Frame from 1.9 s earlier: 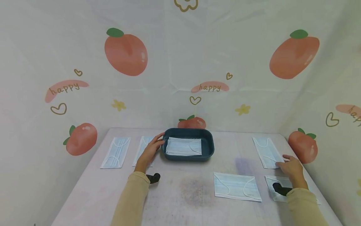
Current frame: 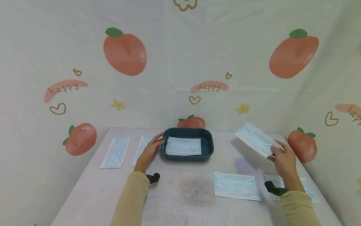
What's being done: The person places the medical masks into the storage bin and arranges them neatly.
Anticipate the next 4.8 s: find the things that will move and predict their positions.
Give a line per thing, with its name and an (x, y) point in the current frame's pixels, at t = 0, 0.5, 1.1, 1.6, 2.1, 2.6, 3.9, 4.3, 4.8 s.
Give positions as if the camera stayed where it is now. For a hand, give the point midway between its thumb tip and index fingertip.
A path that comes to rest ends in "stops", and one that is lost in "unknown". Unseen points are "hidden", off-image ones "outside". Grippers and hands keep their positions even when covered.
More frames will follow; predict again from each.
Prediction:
light blue medical mask: (258, 140) (249, 137) (237, 135) (227, 134) (217, 133) (208, 133) (189, 135) (184, 137) (182, 140)
right hand: (273, 142) (265, 137) (254, 133) (246, 130) (235, 130) (225, 128) (203, 126) (198, 128) (195, 130)

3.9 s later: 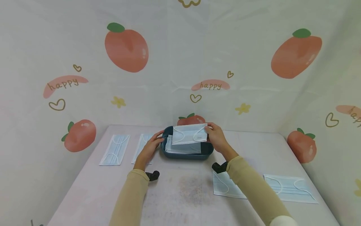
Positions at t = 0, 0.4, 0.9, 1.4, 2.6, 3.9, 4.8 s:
light blue medical mask: (190, 134) (185, 135) (183, 138) (182, 140) (183, 144) stops
right hand: (204, 125) (198, 126) (196, 129) (194, 132) (186, 135) (206, 145) (228, 159)

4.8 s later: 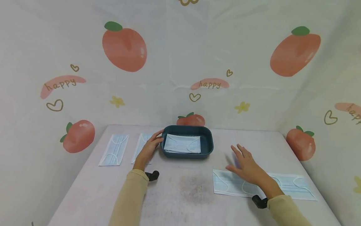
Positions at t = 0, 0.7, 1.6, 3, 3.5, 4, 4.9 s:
light blue medical mask: (236, 183) (236, 183) (236, 183) (234, 178) (231, 172) (227, 162) (216, 145)
right hand: (228, 158) (238, 167) (243, 177) (240, 169) (237, 163) (234, 154) (226, 138)

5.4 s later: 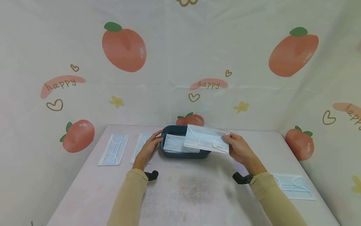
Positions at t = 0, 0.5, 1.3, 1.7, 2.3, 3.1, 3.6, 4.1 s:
light blue medical mask: (206, 139) (200, 136) (190, 134) (186, 134) (182, 137) (181, 140) (182, 143) (182, 143)
right hand: (220, 134) (212, 129) (201, 126) (197, 127) (192, 129) (189, 132) (189, 132) (184, 132)

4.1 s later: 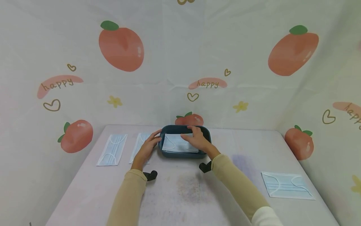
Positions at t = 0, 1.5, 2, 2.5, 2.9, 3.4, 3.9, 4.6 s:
right hand: (183, 132) (194, 144) (204, 147) (217, 150) (229, 153) (241, 156) (255, 160) (274, 167)

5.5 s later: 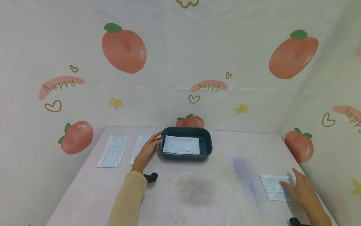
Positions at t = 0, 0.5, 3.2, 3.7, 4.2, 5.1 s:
light blue medical mask: (285, 188) (285, 188) (270, 174) (262, 165) (253, 158) (235, 147)
right hand: (288, 177) (291, 183) (289, 168) (280, 162) (272, 157) (255, 142)

